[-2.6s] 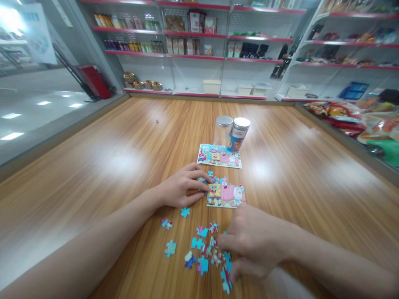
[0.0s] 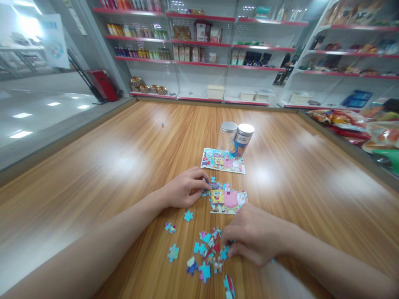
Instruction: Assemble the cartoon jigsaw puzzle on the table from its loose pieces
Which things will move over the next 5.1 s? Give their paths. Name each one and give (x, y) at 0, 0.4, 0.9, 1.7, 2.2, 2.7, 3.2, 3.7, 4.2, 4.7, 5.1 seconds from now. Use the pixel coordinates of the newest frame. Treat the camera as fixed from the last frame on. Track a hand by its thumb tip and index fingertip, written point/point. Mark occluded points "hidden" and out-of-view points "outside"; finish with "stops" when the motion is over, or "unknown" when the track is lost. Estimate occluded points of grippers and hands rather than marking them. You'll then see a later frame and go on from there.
turquoise jigsaw piece: (230, 243) (232, 240) (231, 230) (223, 205) (220, 197) (205, 192) (211, 197) stops
left hand: (202, 191)/(214, 192) (201, 191)/(214, 192) (202, 191)/(214, 192) (205, 191)/(216, 190) (218, 202)/(217, 201) (211, 197)/(215, 198) (209, 194)/(216, 195) (206, 198)/(213, 191) (208, 205)/(213, 195) (210, 203)/(212, 193) (211, 203)/(210, 195)
right hand: (231, 255)/(228, 249) (231, 254)/(229, 246) (229, 238)/(228, 234) (225, 208)/(225, 208) (223, 202)/(220, 195) (225, 202)/(220, 194) (224, 204)/(220, 197) (225, 205)/(222, 197) stops

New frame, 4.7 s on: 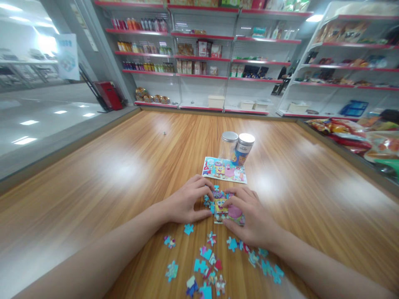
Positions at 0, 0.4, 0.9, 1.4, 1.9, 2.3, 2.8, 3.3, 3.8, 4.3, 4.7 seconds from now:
left hand: (211, 214)/(213, 204) (212, 214)/(211, 206) (212, 214)/(212, 207) (212, 213)/(211, 208) (211, 214)/(211, 210) (211, 215)/(213, 211) (211, 212)/(209, 211) (209, 211)/(210, 211) (210, 206)/(221, 202) (211, 205)/(219, 202) (212, 202)/(219, 201)
right hand: (227, 220)/(225, 209) (227, 220)/(225, 208) (226, 219)/(224, 208) (226, 220)/(224, 209) (226, 220)/(224, 209) (227, 219)/(225, 209) (226, 220)/(225, 210) (232, 208)/(226, 200) (232, 209)/(226, 201) (230, 211)/(224, 205) (230, 211)/(224, 204)

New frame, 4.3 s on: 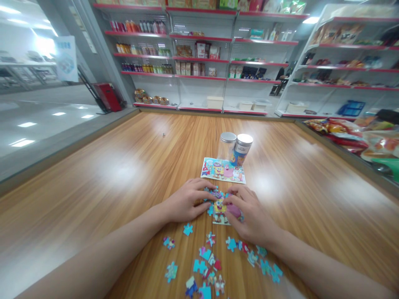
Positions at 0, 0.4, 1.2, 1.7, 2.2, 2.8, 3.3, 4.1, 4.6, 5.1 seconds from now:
turquoise knobbed jigsaw piece: (231, 243) (231, 243) (231, 243) (231, 243) (231, 243) (228, 238) (226, 234) stops
left hand: (210, 206)/(219, 202) (211, 203)/(218, 201) (209, 200)/(217, 201) (211, 205)/(218, 201) (212, 218)/(223, 202) stops
right hand: (230, 212)/(224, 205) (229, 211)/(224, 205) (229, 211)/(224, 205) (230, 210)/(223, 206) (231, 254)/(219, 239) (230, 246)/(227, 236) (226, 241)/(225, 232) (228, 239)/(224, 231) (228, 237)/(223, 232) (224, 240)/(224, 230)

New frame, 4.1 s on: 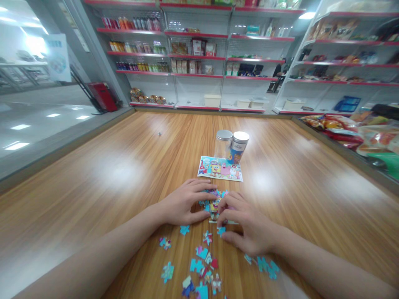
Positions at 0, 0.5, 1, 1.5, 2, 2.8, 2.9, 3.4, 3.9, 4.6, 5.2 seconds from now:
left hand: (209, 215)/(220, 200) (210, 215)/(220, 200) (209, 214)/(221, 200) (210, 215)/(221, 200) (210, 215)/(222, 199) (210, 214)/(221, 200) (210, 214)/(221, 200) (209, 215)/(221, 200) (209, 214)/(221, 200) (210, 214)/(221, 200) (218, 233)/(217, 218)

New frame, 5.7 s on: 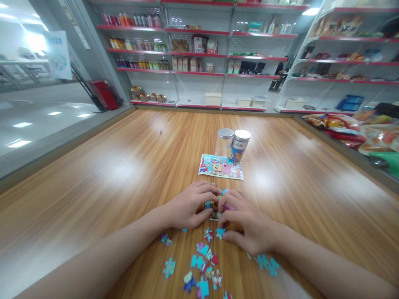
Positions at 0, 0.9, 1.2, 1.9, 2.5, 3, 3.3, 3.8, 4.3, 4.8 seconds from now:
partly assembled cartoon jigsaw puzzle: (216, 207) (216, 207) (216, 207) (216, 207) (227, 209) (227, 212) stops
turquoise jigsaw piece: (208, 205) (208, 205) (208, 205) (208, 205) (213, 211) (216, 213) stops
turquoise knobbed jigsaw piece: (221, 233) (216, 214) hidden hidden hidden hidden hidden hidden hidden hidden
left hand: (211, 212)/(220, 208) (215, 211)/(217, 208) (215, 210)/(218, 206) (200, 189)/(209, 185) (210, 197)/(214, 191) (215, 204)/(223, 188) (214, 203)/(219, 189) (212, 202)/(217, 201) (209, 200)/(218, 199) (215, 209)/(226, 195)
right hand: (225, 236)/(221, 230) (218, 218)/(219, 208) (219, 214)/(223, 213) (226, 202)/(228, 205) (230, 196)/(227, 196) (227, 201)/(227, 202) stops

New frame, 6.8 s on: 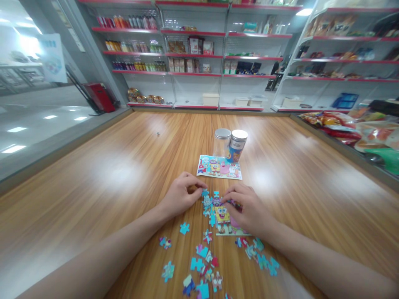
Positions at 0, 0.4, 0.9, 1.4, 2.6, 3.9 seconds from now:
left hand: (201, 188)/(206, 188) (201, 186)/(209, 188) (206, 191)/(212, 191) (207, 202)/(208, 198) (201, 190)/(203, 191) (199, 189)/(204, 191)

